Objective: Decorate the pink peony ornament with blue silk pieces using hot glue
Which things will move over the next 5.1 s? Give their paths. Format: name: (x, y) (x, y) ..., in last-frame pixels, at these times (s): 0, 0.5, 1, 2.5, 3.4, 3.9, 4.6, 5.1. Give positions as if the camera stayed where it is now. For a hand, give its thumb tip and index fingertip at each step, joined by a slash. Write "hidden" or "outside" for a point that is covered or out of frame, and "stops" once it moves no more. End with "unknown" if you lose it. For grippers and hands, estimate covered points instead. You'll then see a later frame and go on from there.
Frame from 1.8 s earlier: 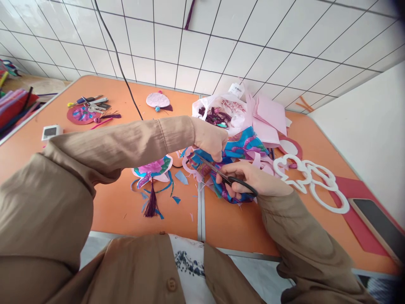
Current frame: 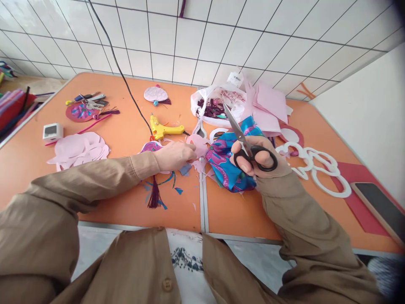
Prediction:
black-handled scissors: (246, 146) (218, 131) (216, 123) (204, 127) (183, 149) (182, 148) (182, 149) (184, 154)
small blue silk piece: hidden (198, 151) (191, 152) (183, 138) (172, 130) (172, 132) stops
left hand: (187, 160)/(188, 165) (192, 150)/(189, 148) (187, 132)/(188, 160) (188, 142)/(182, 146) (176, 131)/(173, 134) (175, 135)/(175, 137) (174, 134)/(173, 136) (172, 133)/(169, 135)
right hand: (259, 154)/(232, 151) (202, 155)/(208, 136) (193, 147)/(200, 131) (186, 145)/(193, 134) (178, 160)/(178, 158) (178, 157)/(179, 159) (176, 157)/(180, 161) (175, 164)/(180, 162)

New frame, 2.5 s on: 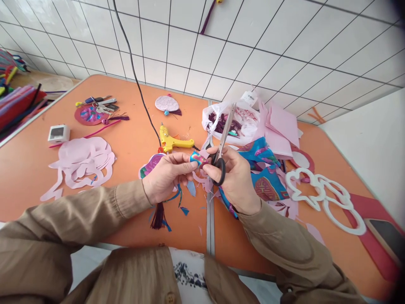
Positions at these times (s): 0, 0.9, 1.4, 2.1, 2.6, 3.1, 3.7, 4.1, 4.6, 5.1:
black-handled scissors: (221, 149) (198, 171) (197, 169) (196, 171) (196, 174) stops
small blue silk piece: (198, 158) (186, 147) (186, 150) (184, 150) (183, 148) (182, 147) (183, 149) (186, 154) (185, 155) (184, 150)
left hand: (204, 164)/(195, 166) (190, 149)/(187, 153) (189, 152)/(188, 156) (187, 151)/(186, 154) (185, 149)/(183, 152) (185, 145)/(179, 153) (188, 149)/(180, 153) (191, 155)/(183, 159) (191, 154)/(184, 159) (190, 154)/(182, 154)
right hand: (201, 166)/(208, 154) (193, 185)/(190, 178) (193, 182)/(190, 179) (191, 181)/(191, 180) (187, 186)/(191, 182) (189, 188)/(191, 185) (196, 186)/(192, 186) (194, 185)/(193, 185) (188, 186)/(193, 184) (190, 186)/(194, 184)

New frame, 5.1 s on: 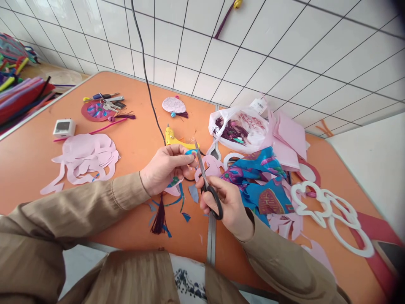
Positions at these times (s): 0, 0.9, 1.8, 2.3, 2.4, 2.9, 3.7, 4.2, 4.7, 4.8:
black-handled scissors: (205, 180) (237, 166) (202, 180) (209, 174) (209, 174) (208, 174) (203, 179) (218, 169) stops
small blue silk piece: (191, 155) (207, 175) (185, 193) (191, 186) (190, 184) (188, 178) (190, 158) (195, 172) (201, 179) (200, 179)
left hand: (197, 158)/(188, 158) (211, 159)/(204, 180) (193, 196)/(178, 197) (196, 189)/(184, 187) (195, 187)/(184, 185) (192, 178)/(181, 178) (194, 158)/(184, 159) (199, 174)/(191, 173) (207, 186)/(195, 180) (206, 182)/(193, 179)
right hand: (196, 192)/(199, 190) (212, 176)/(222, 165) (184, 198)/(191, 180) (188, 192)/(197, 178) (189, 191)/(198, 177) (189, 191)/(196, 177) (205, 196)/(195, 190) (201, 186)/(205, 172) (196, 182)/(207, 170) (197, 183)/(206, 171)

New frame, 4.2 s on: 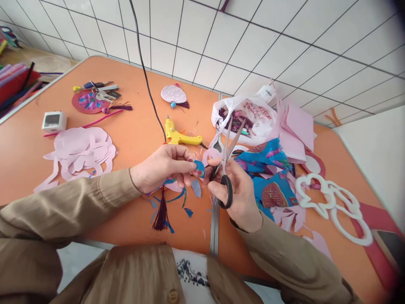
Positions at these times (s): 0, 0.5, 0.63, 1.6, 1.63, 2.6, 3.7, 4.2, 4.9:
black-handled scissors: (223, 165) (225, 165) (225, 165) (206, 178) (206, 178) (205, 179) (204, 181) stops
small blue silk piece: (199, 168) (205, 175) (203, 176) (194, 156) (193, 156) (193, 159) (190, 155) (187, 155) (185, 157)
left hand: (203, 170)/(195, 170) (212, 183)/(198, 176) (211, 179)/(196, 175) (200, 159)/(189, 154) (200, 158)/(189, 155) (198, 160)/(188, 157) (193, 157)/(185, 152) (187, 155)/(184, 153) (188, 154)/(182, 157)
right hand: (205, 183)/(209, 168) (199, 178)/(211, 166) (201, 180)/(210, 167) (206, 192)/(197, 186) (205, 192)/(197, 186) (197, 190)/(197, 188) (198, 194)/(198, 190) stops

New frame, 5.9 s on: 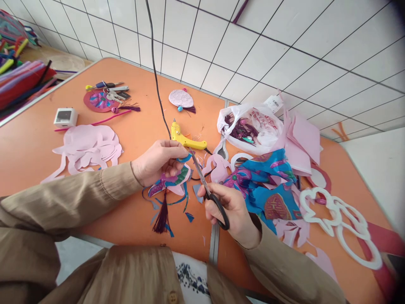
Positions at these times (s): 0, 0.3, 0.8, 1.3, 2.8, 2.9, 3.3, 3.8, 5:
black-handled scissors: (206, 187) (206, 187) (216, 184) (209, 205) (197, 194) hidden hidden hidden hidden
small blue silk piece: (185, 158) (186, 158) (188, 157) (169, 172) (181, 178) (183, 180) (184, 185) (182, 187) (175, 187)
left hand: (191, 155)/(184, 158) (192, 156)/(183, 158) (190, 154)/(186, 157) (171, 171)/(162, 178) (185, 178)/(174, 183) (186, 179)/(176, 184) (177, 174)/(176, 172) (177, 188)/(170, 188) (163, 153)/(165, 142)
right hand: (200, 203)/(200, 198) (200, 201)/(198, 200) (203, 200)/(207, 184) (213, 212)/(204, 203) (201, 203)/(197, 196) (189, 197)/(187, 183) (189, 188)/(186, 192) (183, 189)/(185, 195) (175, 190)/(180, 195)

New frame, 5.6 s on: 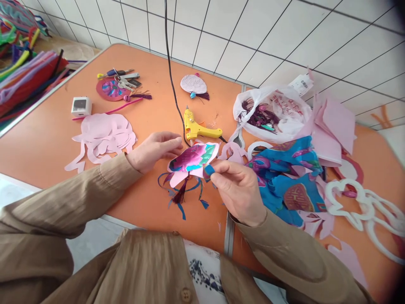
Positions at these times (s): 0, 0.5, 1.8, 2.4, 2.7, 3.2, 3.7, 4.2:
pink peony ornament with tassel: (193, 159) (194, 147) stops
left hand: (188, 139)/(184, 143) (187, 145)/(194, 153) (186, 148)/(188, 151) (185, 145)/(189, 151) (186, 147)/(188, 151) (183, 145)/(188, 148) (182, 146)/(189, 147) (185, 147)/(192, 149)
right hand: (207, 175)/(208, 178) (214, 172)/(215, 176) (208, 167)/(215, 173) (206, 168)/(210, 170) (208, 170)/(211, 169) (211, 166)/(213, 168) (211, 169)/(219, 176) (211, 169)/(223, 179)

